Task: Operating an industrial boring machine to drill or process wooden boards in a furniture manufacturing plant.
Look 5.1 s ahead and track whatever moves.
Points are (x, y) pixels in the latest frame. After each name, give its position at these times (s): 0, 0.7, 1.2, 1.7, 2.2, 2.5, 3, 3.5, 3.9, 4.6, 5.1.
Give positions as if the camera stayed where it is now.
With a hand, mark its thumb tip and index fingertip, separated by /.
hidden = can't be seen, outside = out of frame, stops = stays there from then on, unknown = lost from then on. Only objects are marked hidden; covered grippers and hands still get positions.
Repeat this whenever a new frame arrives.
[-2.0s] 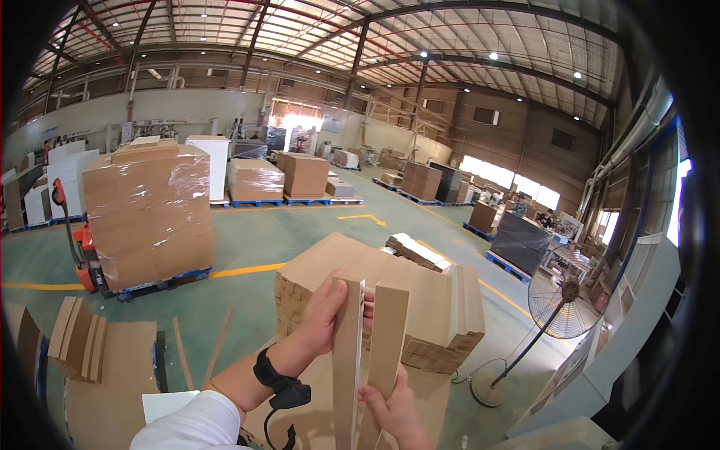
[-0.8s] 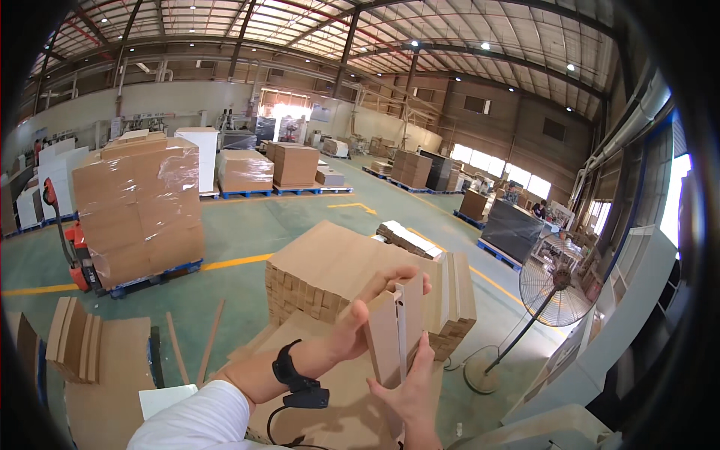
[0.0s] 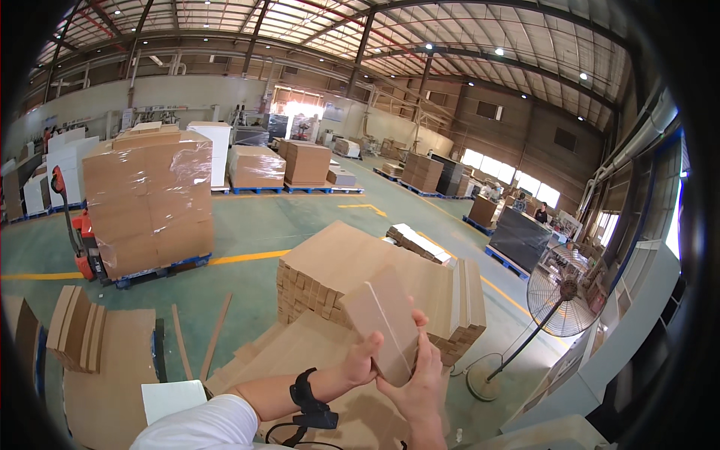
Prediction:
long wooden board with white drilled edge: (372, 335) (361, 349) (353, 351) (367, 399) (369, 428) (402, 428) (423, 435) (457, 442) (466, 447) (448, 439) (430, 444)
long narrow wooden board: (397, 318) (380, 332) (371, 334) (381, 379) (383, 408) (414, 406) (433, 414) (461, 421) (470, 428) (452, 417) (431, 425)
left hand: (370, 330)/(406, 297) (272, 238)/(301, 226) (257, 238)/(285, 226) (263, 312)/(280, 306) (283, 360)/(291, 361) (276, 350)/(285, 351) (292, 370)/(301, 372) (427, 427)/(431, 403) (417, 447)/(425, 426) (410, 442)/(414, 423) (391, 440)/(401, 424)
right hand: (380, 377)/(424, 334) (440, 428)/(480, 400) (447, 420)/(476, 398) outside/(515, 404) (452, 444)/(507, 400) outside/(550, 400) outside/(536, 405) (536, 447)/(530, 403) outside/(499, 406) (515, 429)/(487, 393) (534, 430)/(516, 399)

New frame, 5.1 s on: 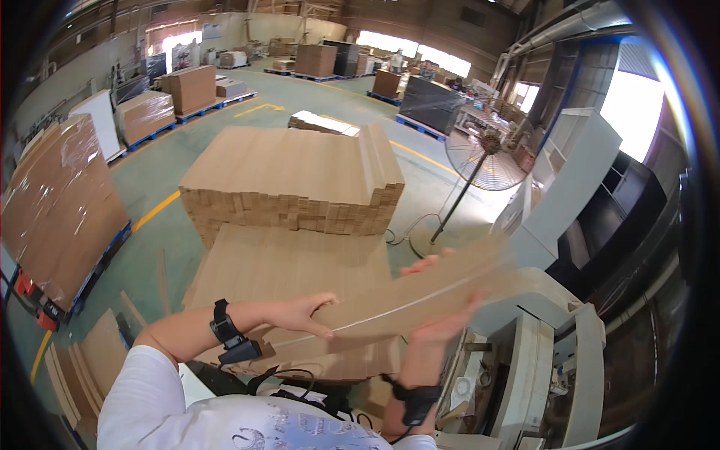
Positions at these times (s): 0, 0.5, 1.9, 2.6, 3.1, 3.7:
long wooden board with white drilled edge: (377, 326) (377, 313) (375, 304) (375, 304) (378, 311) (331, 251)
long narrow wooden board: (369, 303) (382, 284) (376, 278) (381, 288) (369, 265) (313, 188)
left hand: (336, 331)/(342, 309) (255, 247)/(276, 247) (378, 299)/(379, 274) (357, 318)/(360, 311) (287, 241)/(272, 216) (276, 143)/(281, 140)
right hand: (492, 290)/(456, 254) (533, 322)/(525, 298) (368, 280)/(401, 278) (459, 243)/(460, 261) (529, 332)/(519, 326) (411, 339)/(408, 341)

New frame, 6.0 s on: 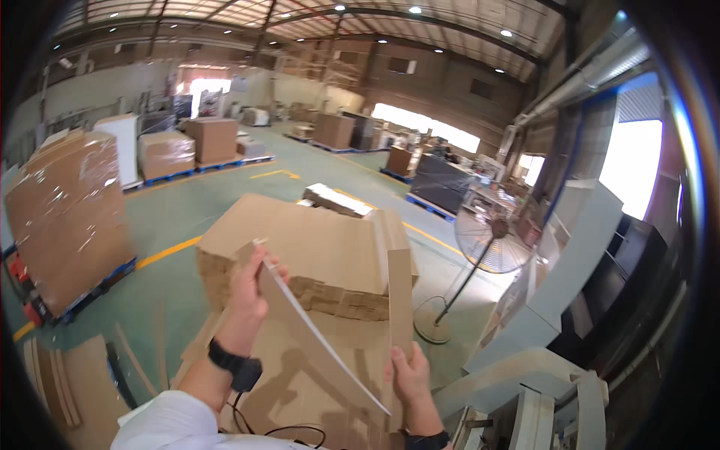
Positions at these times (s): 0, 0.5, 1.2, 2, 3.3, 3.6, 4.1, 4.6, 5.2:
long wooden board with white drilled edge: (309, 335) (321, 341) (305, 390) (315, 397) (352, 392) (339, 394) (324, 397) (324, 398) (309, 396)
long narrow wooden board: (401, 332) (429, 351) (481, 415) (474, 423) outside (513, 432) outside outside (470, 425)
left hand: (262, 250)/(271, 252) (250, 278)/(259, 283) (221, 370)/(226, 372) (235, 378)/(232, 378) (402, 430)/(395, 433) (415, 396)/(412, 400) (393, 393)/(390, 392) stops
right hand: (398, 350)/(395, 347) (427, 352)/(421, 354) (556, 394)/(543, 394) (534, 422)/(523, 417) (531, 448)/(525, 446) (492, 443)/(496, 436) outside outside outside/(451, 448)

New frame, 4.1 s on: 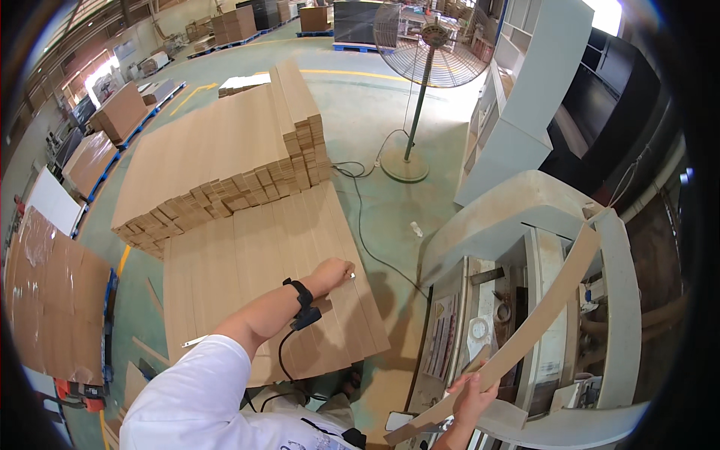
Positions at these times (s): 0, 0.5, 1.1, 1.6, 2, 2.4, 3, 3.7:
long wooden board with white drilled edge: (273, 312) (275, 313) (259, 319) (255, 321) (253, 323) (251, 324) (251, 329) (191, 351)
long narrow wooden board: (518, 343) (515, 348) (452, 307) (455, 332) (440, 312) (450, 287) (395, 176) (253, 227)
left hand: (349, 274)/(345, 274) (351, 278)/(348, 276) (349, 278)/(343, 273) (348, 277)/(344, 276) (353, 277)/(351, 274) (351, 276)/(350, 278) (299, 307)/(295, 299) (221, 342)/(204, 307)
right hand: (477, 372)/(485, 361) (477, 371)/(484, 361) (431, 354)/(435, 345) (422, 368)/(426, 362) (411, 351)/(415, 342) (418, 350)/(432, 338) (399, 301)/(409, 281) (248, 206)/(258, 192)

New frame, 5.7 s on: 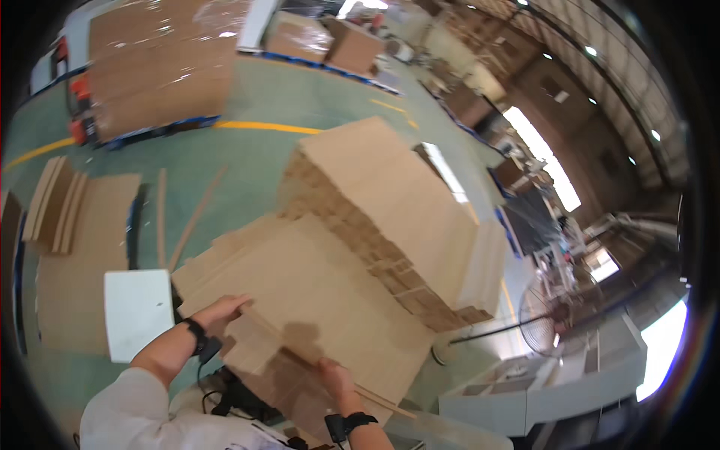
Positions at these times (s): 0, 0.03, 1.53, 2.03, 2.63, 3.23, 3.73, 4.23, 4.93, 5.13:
long wooden board with white drilled edge: (302, 367) (306, 366) (312, 363) (314, 357) (313, 362) stops
long narrow wooden board: (309, 360) (315, 359) (311, 360) (306, 366) (307, 365) (323, 367) (318, 360) stops
left hand: (247, 296)/(253, 305) (248, 296)/(253, 305) (236, 292)/(244, 304) (257, 306)/(260, 304) (255, 307)/(258, 306) (249, 312)/(253, 309) (248, 309)/(250, 308) (247, 308)/(249, 307) (252, 311)/(254, 310) (252, 312)/(253, 311)
right hand: (322, 368)/(329, 367) (320, 367)/(327, 367) (304, 369)/(314, 369) (317, 375)/(318, 380) (317, 372)/(326, 373) (319, 367)/(329, 364) (313, 366)/(325, 365) (310, 366)/(323, 365) (317, 370)/(325, 362) (316, 369)/(325, 360)

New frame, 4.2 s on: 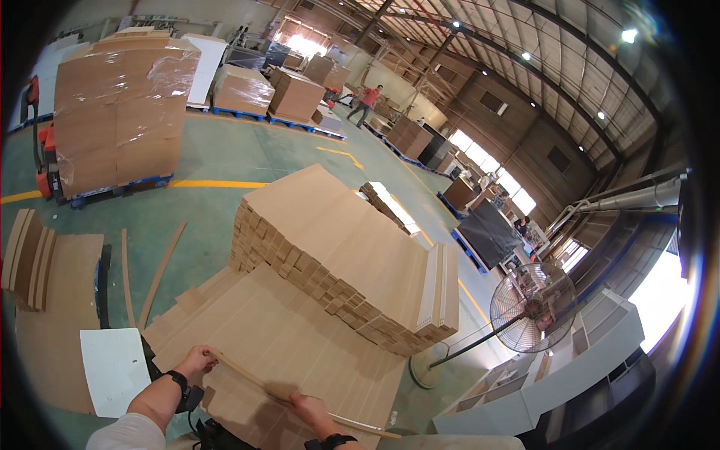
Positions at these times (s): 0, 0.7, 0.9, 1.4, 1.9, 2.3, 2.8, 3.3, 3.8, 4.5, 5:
long wooden board with white drilled edge: (283, 403) (285, 402) (284, 400) (280, 401) (282, 399) (292, 398) (293, 402) (297, 402) (297, 402) (299, 397) (389, 376)
long narrow wooden board: (287, 397) (287, 398) (286, 395) (282, 395) (286, 395) (297, 393) (300, 397) (299, 397) (299, 398) (301, 392) (424, 379)
left hand: (215, 356)/(217, 356) (220, 358)/(222, 358) (220, 359)/(221, 359) (220, 360)/(221, 358) (215, 362)/(218, 357) (213, 348)/(216, 352) (212, 349)/(214, 354) (211, 350)/(213, 351) (213, 349)/(214, 351) (205, 350)/(207, 355) (296, 412)/(298, 411)
right hand: (284, 403)/(296, 401) (291, 406)/(298, 398) (290, 406)/(297, 397) (290, 405)/(298, 396) (287, 404)/(295, 395) (288, 397)/(298, 395) (285, 400)/(294, 395) (393, 424)/(393, 427) (386, 425)/(382, 426) (398, 407)/(395, 407) (398, 397)/(408, 385)

